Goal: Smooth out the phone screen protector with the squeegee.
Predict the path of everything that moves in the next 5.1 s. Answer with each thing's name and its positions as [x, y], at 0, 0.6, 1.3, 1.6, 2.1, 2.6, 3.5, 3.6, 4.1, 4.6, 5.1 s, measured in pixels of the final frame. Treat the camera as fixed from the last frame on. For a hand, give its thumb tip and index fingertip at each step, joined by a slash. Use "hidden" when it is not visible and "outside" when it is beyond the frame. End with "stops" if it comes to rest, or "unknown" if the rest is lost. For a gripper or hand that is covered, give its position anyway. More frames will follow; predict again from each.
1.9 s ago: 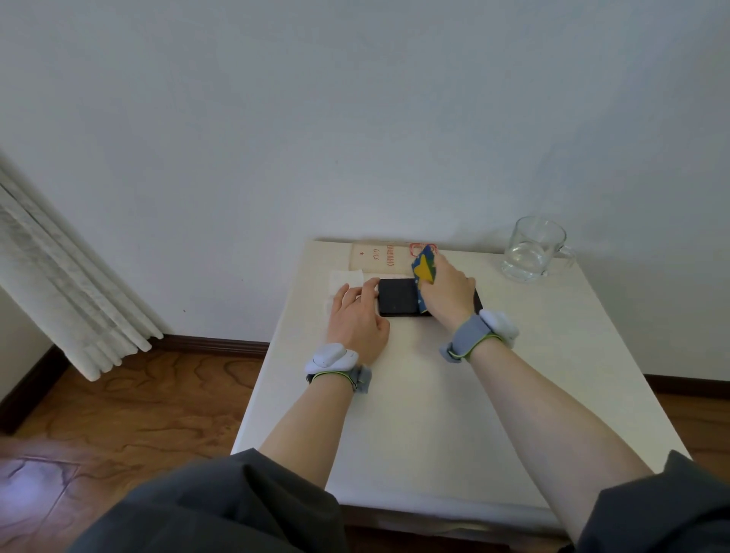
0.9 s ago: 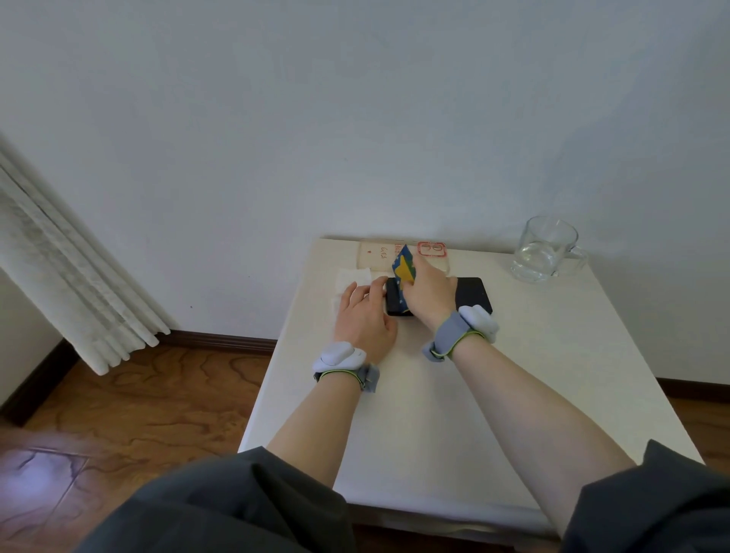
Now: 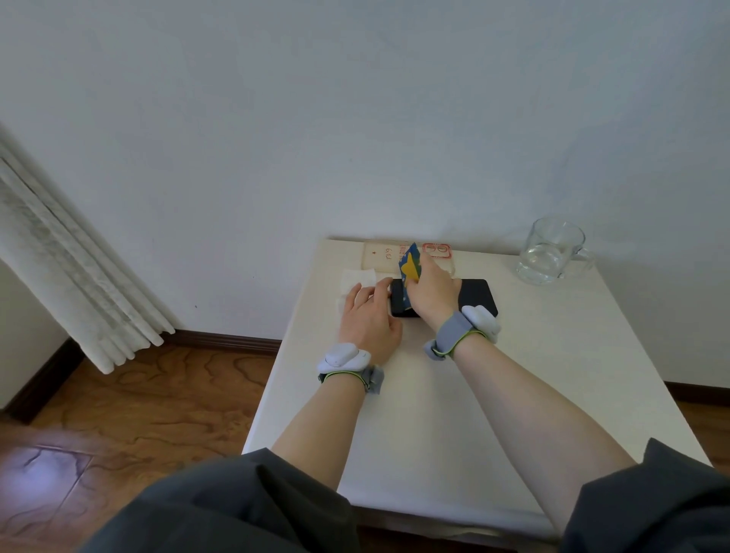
blue squeegee card with yellow stars: [411, 271] [437, 261] [425, 294] [427, 305] [413, 298] [403, 294] [436, 294] [431, 296] [416, 286] [418, 283] [411, 289]
left hand: [389, 315]/[387, 274] [388, 313]/[385, 273] [387, 299]/[388, 301] [392, 314]/[391, 320] [394, 318]/[392, 323] [394, 321]/[393, 324] [392, 318]/[398, 315] [397, 320]/[405, 316] [393, 321]/[406, 313] stops
right hand: [414, 275]/[415, 264] [442, 265]/[438, 263] [435, 284]/[412, 284] [431, 301]/[411, 303] [423, 289]/[405, 293] [413, 285]/[396, 288] [447, 285]/[424, 286] [439, 288]/[418, 288] [426, 276]/[406, 281] [430, 272]/[408, 278] [423, 278]/[402, 283]

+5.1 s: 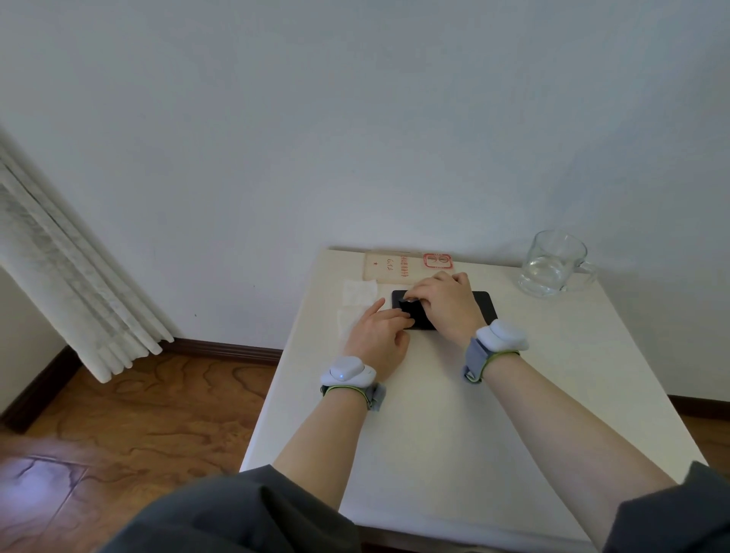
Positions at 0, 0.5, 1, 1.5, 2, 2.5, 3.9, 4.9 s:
blue squeegee card with yellow stars: [412, 300] [410, 289] [414, 279] [417, 270] [485, 301] [407, 296] [414, 292] [500, 301]
left hand: [394, 330]/[407, 322] [395, 328]/[407, 318] [395, 331]/[407, 323] [394, 327]/[408, 316] [396, 316]/[389, 290] [380, 322]/[387, 281] [379, 323]/[387, 283] [381, 322]/[391, 312]
right hand: [424, 289]/[403, 294] [416, 279]/[397, 286] [425, 273]/[405, 273] [427, 267]/[409, 266] [491, 287]/[494, 289] [414, 280]/[414, 278] [421, 277]/[417, 268] [515, 289]/[509, 290]

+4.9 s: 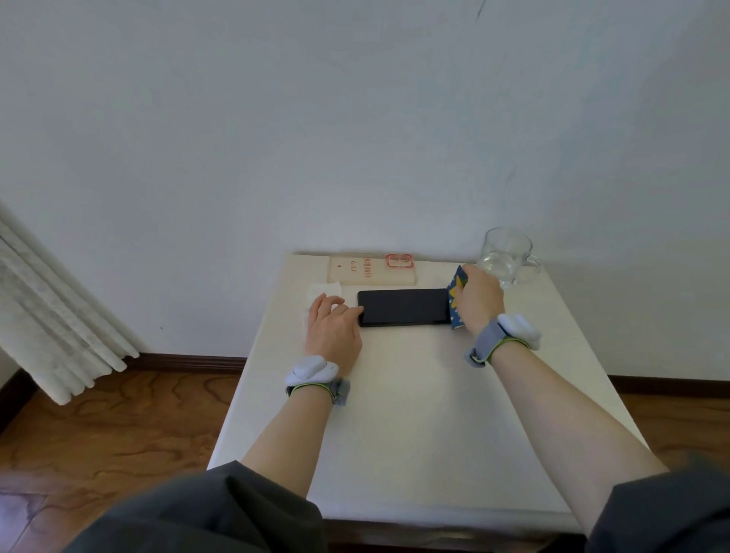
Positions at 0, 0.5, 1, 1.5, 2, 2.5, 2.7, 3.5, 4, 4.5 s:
blue squeegee card with yellow stars: [457, 296] [462, 294] [455, 296] [451, 291] [408, 290] [414, 286] [435, 271] [464, 314] [463, 311] [479, 315]
left hand: [345, 322]/[356, 312] [345, 324]/[354, 312] [344, 321]/[352, 291] [353, 319]/[359, 303] [391, 330]/[395, 317] [389, 330]/[395, 316] [389, 329]/[395, 316] [389, 329]/[381, 306] [376, 319]/[361, 295] [352, 316]/[347, 279]
right hand: [471, 284]/[465, 286] [475, 281]/[469, 278] [457, 283]/[457, 288] [455, 274]/[451, 283] [413, 280]/[399, 282] [421, 278]/[406, 281] [446, 268]/[436, 268] [479, 304]/[461, 289] [467, 297]/[452, 292] [462, 301]/[446, 303]

